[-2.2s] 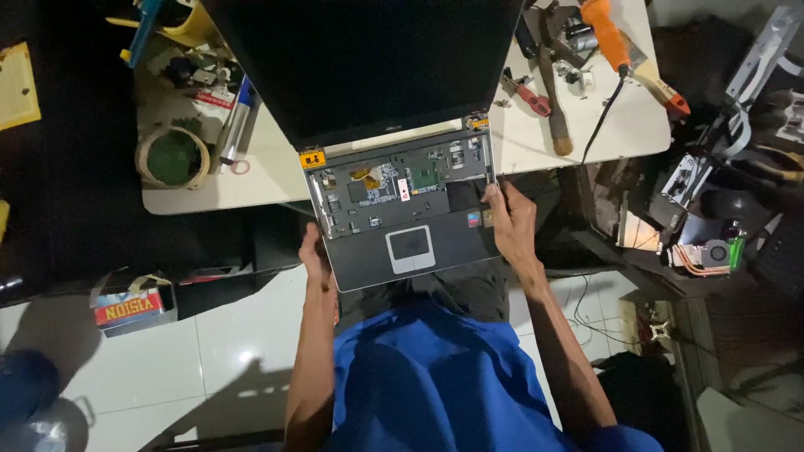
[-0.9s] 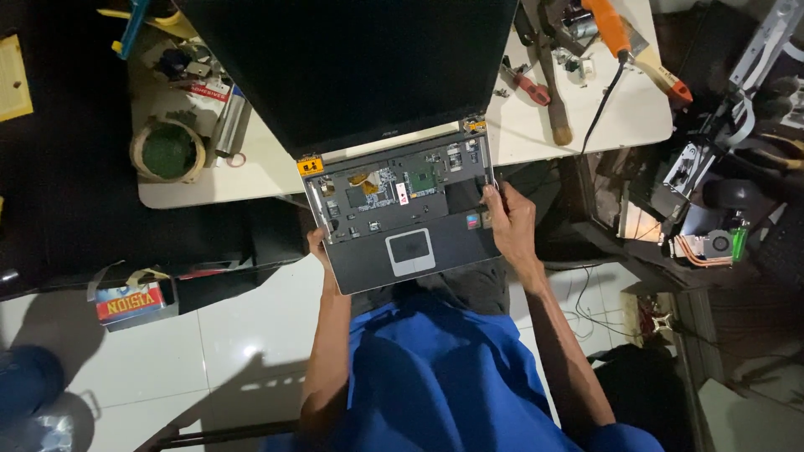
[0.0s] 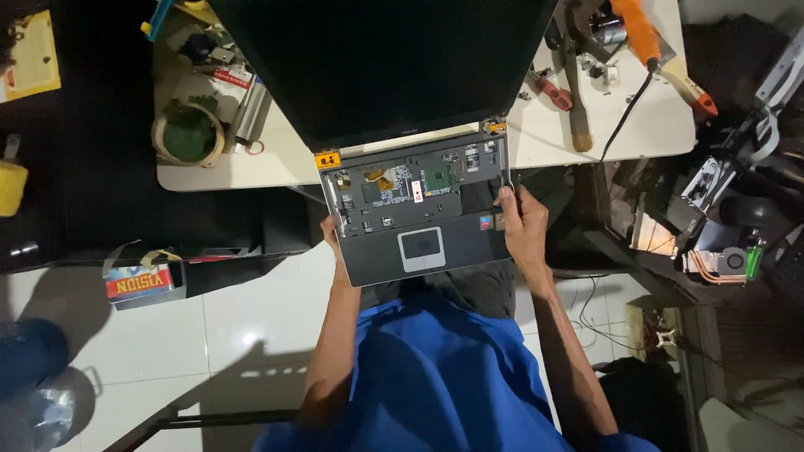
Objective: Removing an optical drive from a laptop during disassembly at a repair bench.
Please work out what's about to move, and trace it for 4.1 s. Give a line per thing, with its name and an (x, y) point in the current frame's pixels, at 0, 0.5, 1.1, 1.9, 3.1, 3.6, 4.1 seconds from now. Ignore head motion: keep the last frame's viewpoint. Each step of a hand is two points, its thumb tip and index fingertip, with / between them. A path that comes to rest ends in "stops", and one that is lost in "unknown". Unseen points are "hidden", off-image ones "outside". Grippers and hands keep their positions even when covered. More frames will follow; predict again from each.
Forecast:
left hand: (300, 240)/(312, 238) (327, 211)/(337, 210) (337, 210)/(346, 211) (380, 216)/(359, 214) (346, 220)/(348, 216) (338, 226)/(330, 227) (343, 221)/(346, 230)
right hand: (506, 190)/(498, 209) (505, 190)/(497, 209) (506, 193)/(498, 212) (508, 191)/(499, 211) (507, 187)/(499, 208) (509, 191)/(504, 202) (511, 189)/(516, 196)

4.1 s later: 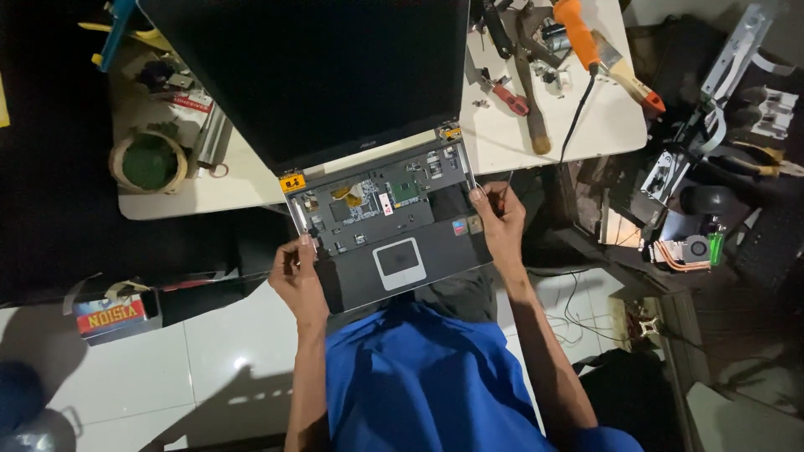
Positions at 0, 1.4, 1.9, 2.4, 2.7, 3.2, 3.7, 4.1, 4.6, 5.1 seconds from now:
small thin screwdriver: (505, 196) (492, 196) stops
left hand: (309, 235)/(312, 243) (296, 216)/(297, 212) (290, 209)/(296, 213) (318, 258)/(315, 256) (313, 256)/(314, 254) (320, 270)/(314, 259) (321, 278)/(315, 277) (321, 277)/(316, 279) (353, 261)/(335, 262) (355, 257)/(335, 256)
right hand: (475, 192)/(481, 198) (472, 189)/(468, 207) (472, 189)/(468, 205) (473, 187)/(467, 205) (472, 188)/(467, 204) stops

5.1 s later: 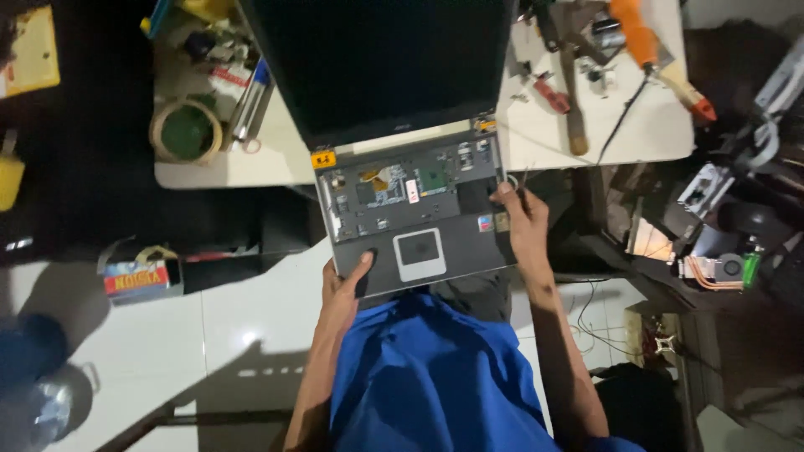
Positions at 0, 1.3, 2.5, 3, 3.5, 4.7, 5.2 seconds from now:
open dark grey laptop: (404, 151) (412, 124) (408, 120) (408, 120) (408, 120) (390, 126) (389, 125)
small thin screwdriver: (523, 193) (570, 198) (560, 214) (536, 237) (525, 237) hidden hidden
left hand: (380, 245)/(359, 242) (355, 224)/(345, 216) (266, 248)/(269, 210) unknown
right hand: (502, 185)/(493, 196) (548, 188)/(539, 180) (539, 202)/(536, 190) (517, 223)/(520, 218) (507, 230)/(506, 227) (455, 243)/(459, 230) (454, 243)/(457, 234)

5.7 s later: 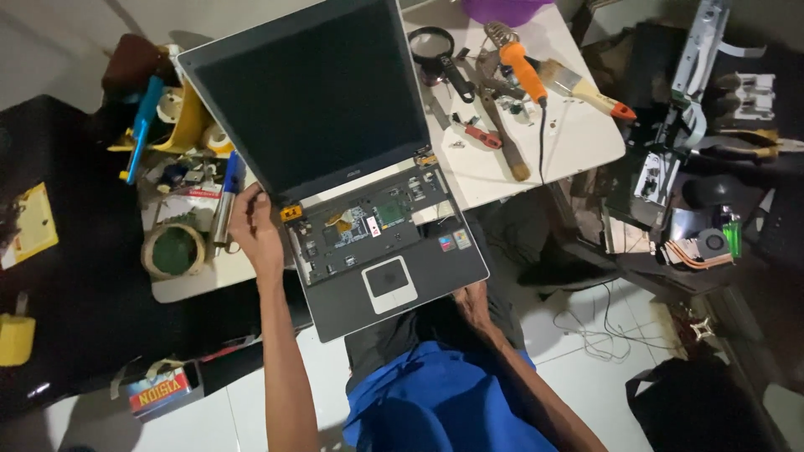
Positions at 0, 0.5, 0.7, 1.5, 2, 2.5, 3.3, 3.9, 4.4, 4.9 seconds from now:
open dark grey laptop: (359, 193) (364, 192) (364, 192) (368, 194) (367, 195) (365, 195) (366, 193) (367, 194) (363, 196) (369, 208)
left hand: (258, 193)/(259, 183) (257, 197)/(262, 183) (259, 199)/(262, 184) (264, 199)/(265, 187) (268, 199)/(268, 188) (266, 198)/(267, 186) (266, 198)/(268, 186) (267, 195)/(267, 182) (269, 195)/(273, 181) (274, 210)/(277, 198)
right hand: (455, 284)/(453, 278) (459, 284)/(454, 280) (460, 282)/(455, 278) (461, 284)/(457, 284) (457, 311)/(449, 305) (461, 277)/(456, 264) (465, 280)/(457, 268) (464, 244)/(467, 215) (467, 236)/(465, 221) (477, 254)/(471, 226)

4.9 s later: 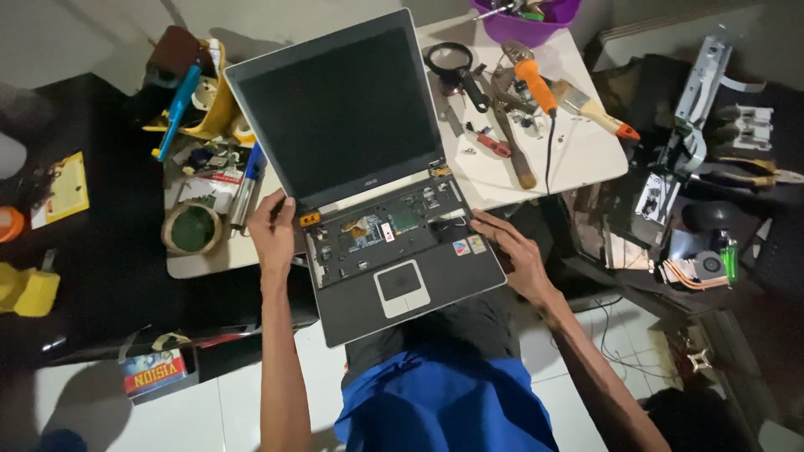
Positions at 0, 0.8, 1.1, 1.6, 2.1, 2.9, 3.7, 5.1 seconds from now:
open dark grey laptop: (374, 200) (389, 211) (395, 215) (379, 224) (384, 227) (386, 206) stops
left hand: (283, 197)/(287, 187) (314, 210)/(311, 200) (318, 217)/(313, 204) (305, 225)/(301, 217) (309, 226)/(304, 219) (310, 194)/(305, 188) (317, 255)/(313, 222) (318, 245)/(315, 223)
right hand: (474, 250)/(470, 222) (503, 257)/(495, 227) (541, 227)/(515, 214) (493, 245)/(487, 222) (500, 235)/(487, 226) (498, 210)/(485, 200) (489, 198)/(471, 179) (474, 196)/(464, 176)

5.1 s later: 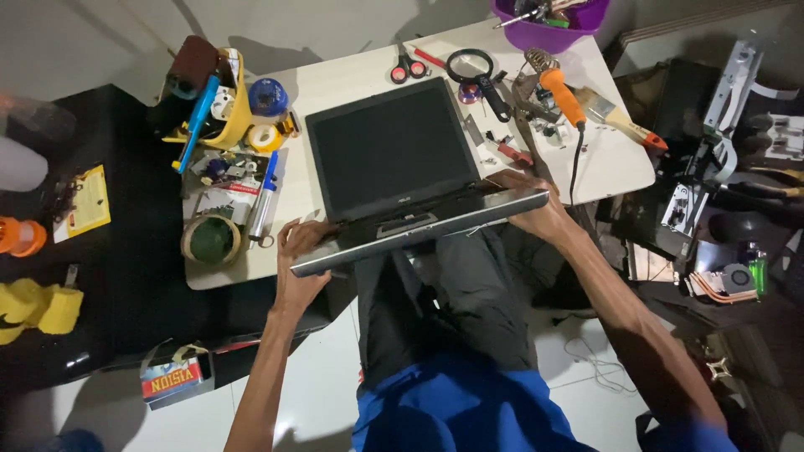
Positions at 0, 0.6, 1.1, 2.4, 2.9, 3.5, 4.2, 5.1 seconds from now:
open dark grey laptop: (407, 213) (403, 194) (399, 173) (379, 150) (380, 146) (380, 145) (386, 148) (387, 143)
left hand: (339, 254)/(335, 233) (342, 242)/(320, 237) (340, 234)/(328, 222) (330, 218)/(323, 215) (329, 216)/(325, 219) (321, 218)/(321, 218) (336, 234)/(329, 225) (341, 229)/(327, 231)
right hand: (498, 205)/(488, 184) (473, 199)/(484, 179) (475, 193)/(515, 193) (475, 183)/(509, 183) (478, 180)/(487, 173) (479, 173)/(488, 172) (478, 185)/(483, 171) (482, 183)/(487, 163)

